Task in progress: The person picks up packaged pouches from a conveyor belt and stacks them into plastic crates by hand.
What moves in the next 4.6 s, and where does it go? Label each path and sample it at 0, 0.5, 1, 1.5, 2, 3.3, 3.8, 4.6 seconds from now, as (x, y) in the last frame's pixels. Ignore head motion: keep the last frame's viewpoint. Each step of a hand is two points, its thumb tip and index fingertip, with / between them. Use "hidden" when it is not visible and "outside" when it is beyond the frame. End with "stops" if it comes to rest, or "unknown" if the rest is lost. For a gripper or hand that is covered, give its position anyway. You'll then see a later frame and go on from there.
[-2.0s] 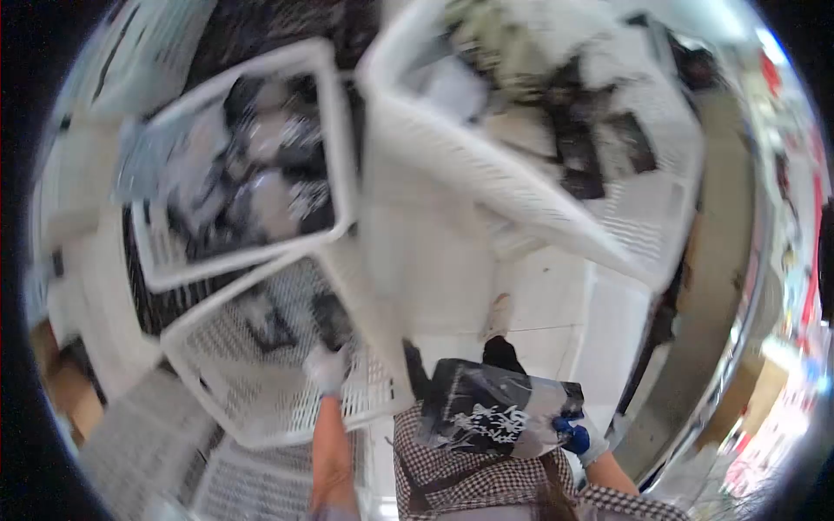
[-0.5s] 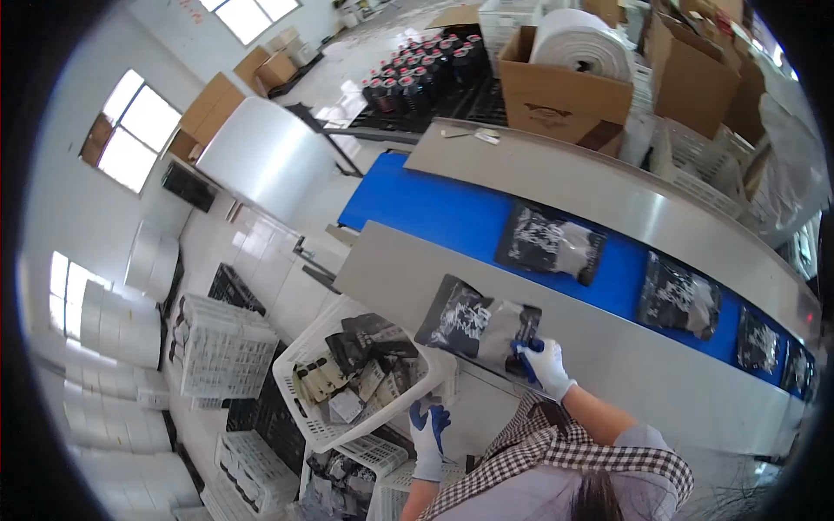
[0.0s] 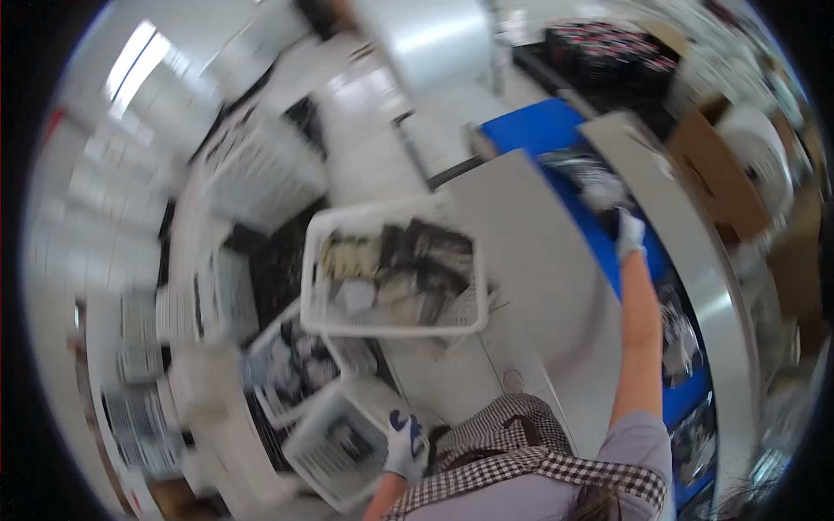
black printed pouch: (589, 182) hidden hidden hidden hidden (688, 326) stops
black printed pouch: (349, 440) (349, 440) (352, 439) (357, 436) (348, 449) (621, 228) (626, 179) (626, 179)
left hand: (411, 417)/(397, 410) (376, 460)/(377, 465) (341, 431)/(336, 437) (353, 435)/(348, 433) (343, 459)/(340, 451) (434, 486)/(423, 471) outside outside
right hand: (618, 206)/(617, 213) (429, 377)/(427, 360) (412, 433)/(417, 424) (405, 436)/(408, 429) (349, 465)/(344, 445) (646, 264)/(645, 265) (463, 483)/(462, 468) outside

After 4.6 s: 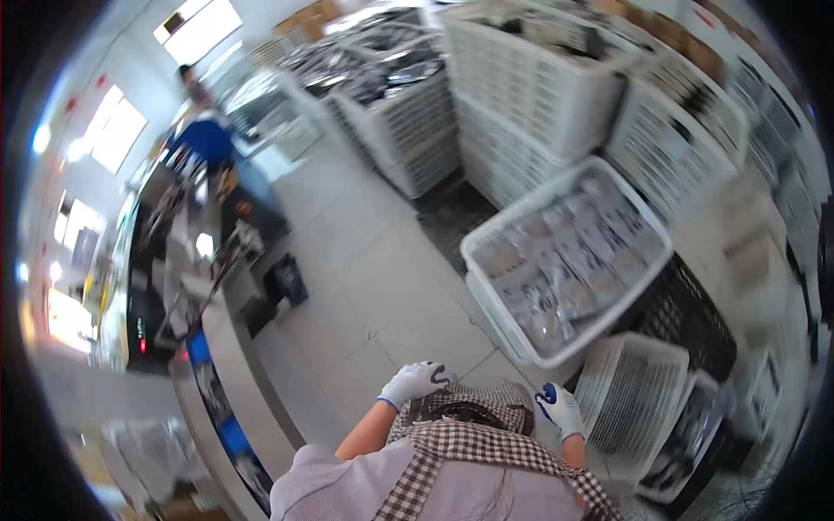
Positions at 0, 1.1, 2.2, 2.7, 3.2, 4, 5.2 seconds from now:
black printed pouch: hidden hidden (395, 41) (334, 41) (200, 209) (213, 403) (243, 514)
black printed pouch: hidden hidden (393, 62) (334, 78) (244, 217) (243, 376) (263, 428)
black printed pouch: hidden (383, 43) (409, 46) (368, 49) (326, 119) (278, 405) outside
black printed pouch: hidden hidden (405, 65) (371, 64) (336, 122) (308, 380) outside
left hand: (446, 383)/(440, 366) (339, 178)/(339, 179) (421, 51)/(426, 48) (383, 48)/(389, 40) (347, 102)/(362, 95) (330, 420)/(336, 431) outside
right hand: (539, 397)/(549, 386) (400, 176)/(417, 170) (417, 64)/(422, 65) (345, 92)/(353, 96) (243, 247)/(245, 265) (284, 421)/(279, 421) (279, 477)/(280, 473)

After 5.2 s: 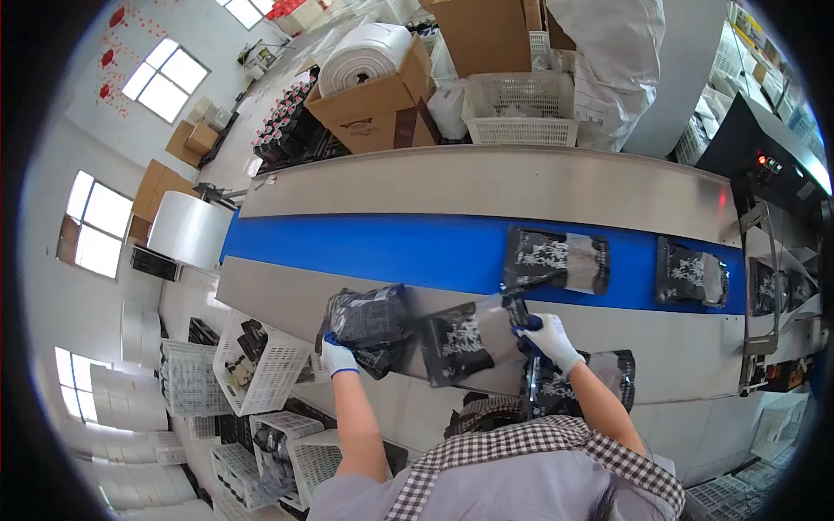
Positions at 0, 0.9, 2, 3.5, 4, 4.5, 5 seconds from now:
black printed pouch: (472, 339) (381, 261) stops
black printed pouch: (580, 380) (576, 385) (323, 248) (307, 260) stops
black printed pouch: (369, 317) (318, 310) (266, 298) (235, 252) (235, 252) (235, 252) (344, 238)
black printed pouch: (373, 349) (353, 340) (332, 331) (317, 296) (297, 254) (316, 232) (332, 228)
left hand: (326, 328)/(331, 321) (302, 324)/(309, 317) (276, 312)/(276, 307) (298, 310)/(281, 311) (312, 308)/(299, 301) unknown
right hand: (517, 332)/(523, 324) (627, 380)/(644, 379) (376, 243)/(394, 227) (311, 304)/(318, 306) (288, 249)/(291, 250) (310, 232)/(315, 232) (333, 261)/(341, 246)

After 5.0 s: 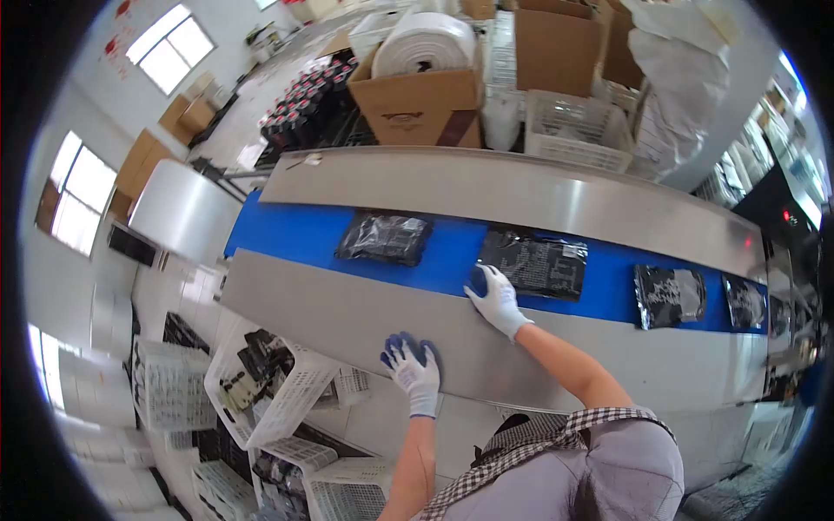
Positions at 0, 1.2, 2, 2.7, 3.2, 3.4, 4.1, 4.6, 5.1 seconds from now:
black printed pouch: (532, 263) (785, 360) stops
right hand: (468, 287)/(478, 268) (710, 489)/(716, 482) (748, 450)/(751, 443) unknown

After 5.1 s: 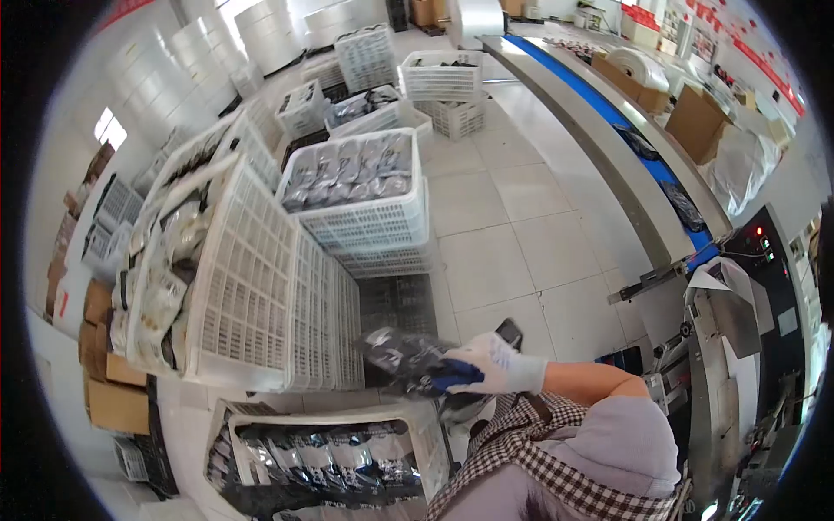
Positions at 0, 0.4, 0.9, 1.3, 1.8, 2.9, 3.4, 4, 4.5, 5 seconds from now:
black printed pouch: (417, 358) (686, 153) (682, 103) (643, 110) (644, 89) (661, 86) (663, 75) stops
black printed pouch: (427, 370) (602, 249) (654, 191) (638, 179) (623, 160) (627, 158) (632, 128) (631, 88) (636, 55) (636, 55)
black printed pouch: (446, 386) (631, 251) (677, 182) (639, 170) (621, 156) (628, 114) stops
black printed pouch: (302, 459) (348, 403) (491, 160) (512, 100) (579, 68) (599, 92) (578, 85) (574, 82) (590, 70) (598, 67)
left hand: (273, 461)/(268, 458) (325, 380)/(320, 369) (455, 155)/(461, 157) (478, 103)/(483, 104) (548, 64)/(552, 66) (588, 107)/(583, 100) (569, 97)/(564, 90) (565, 95)/(560, 88) (570, 99)/(564, 91) (578, 112)/(578, 104)
right hand: (449, 392)/(443, 359) (601, 238)/(600, 221) (659, 169)/(662, 158) (635, 143)/(640, 138) (599, 134)/(603, 135) (662, 156)/(670, 165) (645, 151)/(647, 157) (633, 123)/(634, 129) (588, 102)/(589, 107) (600, 97)/(600, 102)

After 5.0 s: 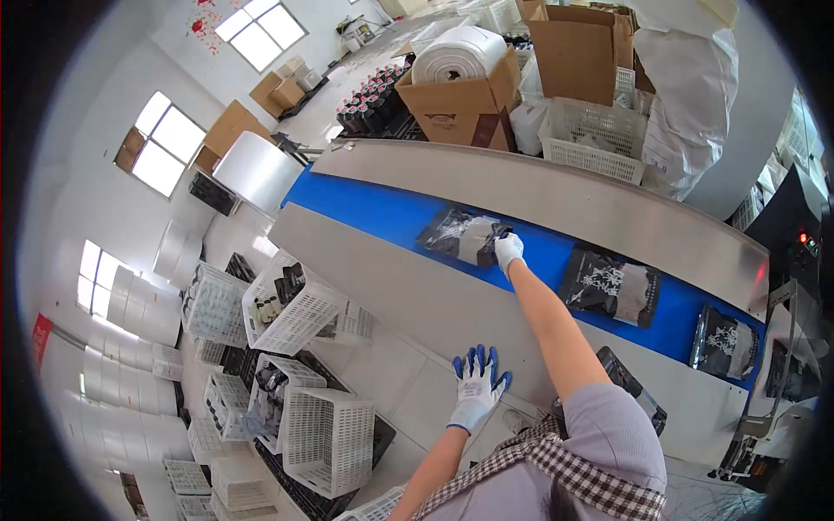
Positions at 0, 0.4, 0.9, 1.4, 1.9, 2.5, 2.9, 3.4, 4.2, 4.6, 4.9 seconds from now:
black printed pouch: (629, 388) (629, 388) (581, 384) (430, 290) (426, 222) (436, 305) hidden hidden hidden hidden hidden
black printed pouch: (465, 236) (489, 256) (489, 256) (489, 256) (489, 256) (489, 256) hidden hidden hidden hidden hidden
left hand: (506, 377)/(490, 349) (506, 377)/(490, 348) (505, 377)/(487, 349) (505, 375)/(477, 347) (497, 371)/(474, 343) (473, 470)/(454, 470) outside unknown
right hand: (495, 235)/(499, 238) (627, 321)/(637, 317) (628, 394)/(627, 398) (465, 286)/(473, 282) (464, 230)/(468, 232) (473, 385)/(472, 384) outside/(452, 516) outside unknown

